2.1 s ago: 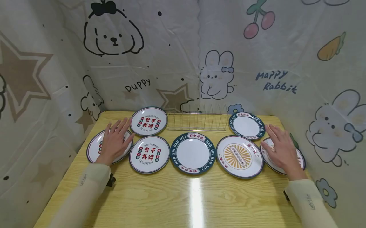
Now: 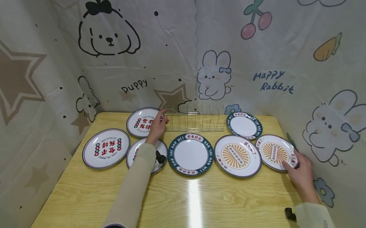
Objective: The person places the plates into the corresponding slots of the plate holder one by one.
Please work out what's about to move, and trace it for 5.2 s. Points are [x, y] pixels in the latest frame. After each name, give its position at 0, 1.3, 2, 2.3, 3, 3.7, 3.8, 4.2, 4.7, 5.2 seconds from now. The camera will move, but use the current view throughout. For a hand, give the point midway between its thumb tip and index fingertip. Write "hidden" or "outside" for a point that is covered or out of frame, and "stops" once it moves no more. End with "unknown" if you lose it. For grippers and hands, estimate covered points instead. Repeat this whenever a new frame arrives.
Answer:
small white plate with orange sunburst: [277, 153] [276, 150] [281, 148] [284, 146] [273, 135] [255, 123] [253, 122] [247, 115] [241, 108] [235, 103]
right hand: [289, 155] [288, 154] [293, 153] [297, 151] [286, 139] [267, 126] [265, 123] [258, 116] [253, 108] [246, 102]

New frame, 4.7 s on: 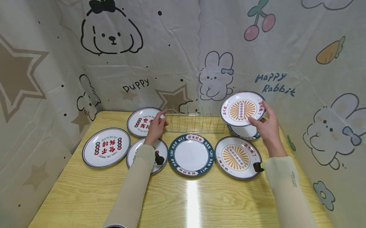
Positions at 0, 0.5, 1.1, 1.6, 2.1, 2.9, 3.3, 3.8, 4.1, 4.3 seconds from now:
small white plate with orange sunburst: [243, 109] [237, 104] [221, 103] [208, 103] [198, 101] [186, 102] [183, 104] [182, 105] [179, 105] [178, 106]
right hand: [255, 109] [248, 103] [232, 101] [218, 100] [208, 97] [194, 97] [191, 99] [189, 99] [185, 98] [183, 97]

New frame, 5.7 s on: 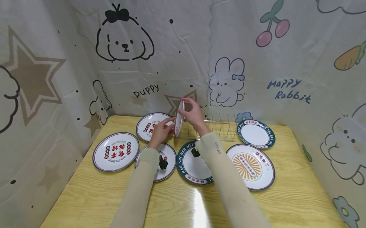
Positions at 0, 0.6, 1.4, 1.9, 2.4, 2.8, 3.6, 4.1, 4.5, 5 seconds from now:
large white plate with orange sunburst: [250, 167] [250, 167] [250, 167] [250, 167] [250, 167] [250, 167] [250, 167] [250, 167] [268, 173] [266, 171]
right hand: [180, 105] [179, 104] [178, 104] [179, 104] [186, 104] [203, 114] [273, 154] [270, 159] [268, 161] [268, 162]

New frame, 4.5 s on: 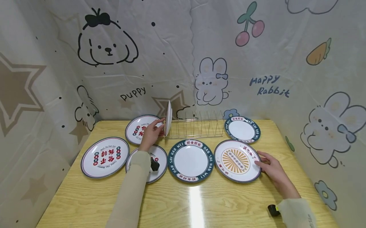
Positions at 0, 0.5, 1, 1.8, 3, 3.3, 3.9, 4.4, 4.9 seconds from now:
large white plate with orange sunburst: [238, 161] [236, 159] [233, 158] [240, 157] [234, 135] [221, 126] [194, 111] [183, 109] [180, 110]
right hand: [254, 155] [254, 156] [252, 154] [258, 151] [251, 132] [238, 122] [207, 102] [192, 99] [185, 102]

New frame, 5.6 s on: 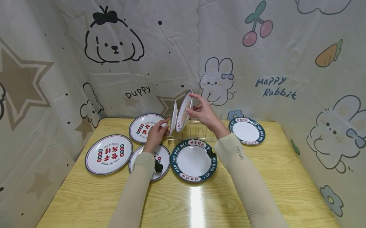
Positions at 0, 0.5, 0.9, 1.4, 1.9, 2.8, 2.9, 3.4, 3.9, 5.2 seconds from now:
large white plate with orange sunburst: [184, 111] [182, 112] [181, 114] [181, 116] stops
right hand: [188, 102] [185, 103] [181, 106] [179, 109] [179, 109] [180, 108] [181, 108] [190, 109] [215, 130] [262, 136]

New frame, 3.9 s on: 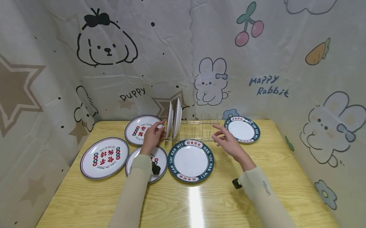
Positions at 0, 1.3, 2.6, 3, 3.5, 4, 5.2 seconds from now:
small white plate with teal rim: [242, 129] [240, 130] [246, 137] [247, 138] [251, 138] [253, 132] [205, 115]
right hand: [211, 129] [257, 134] [261, 136] [263, 134] [267, 133] [270, 127] [218, 105]

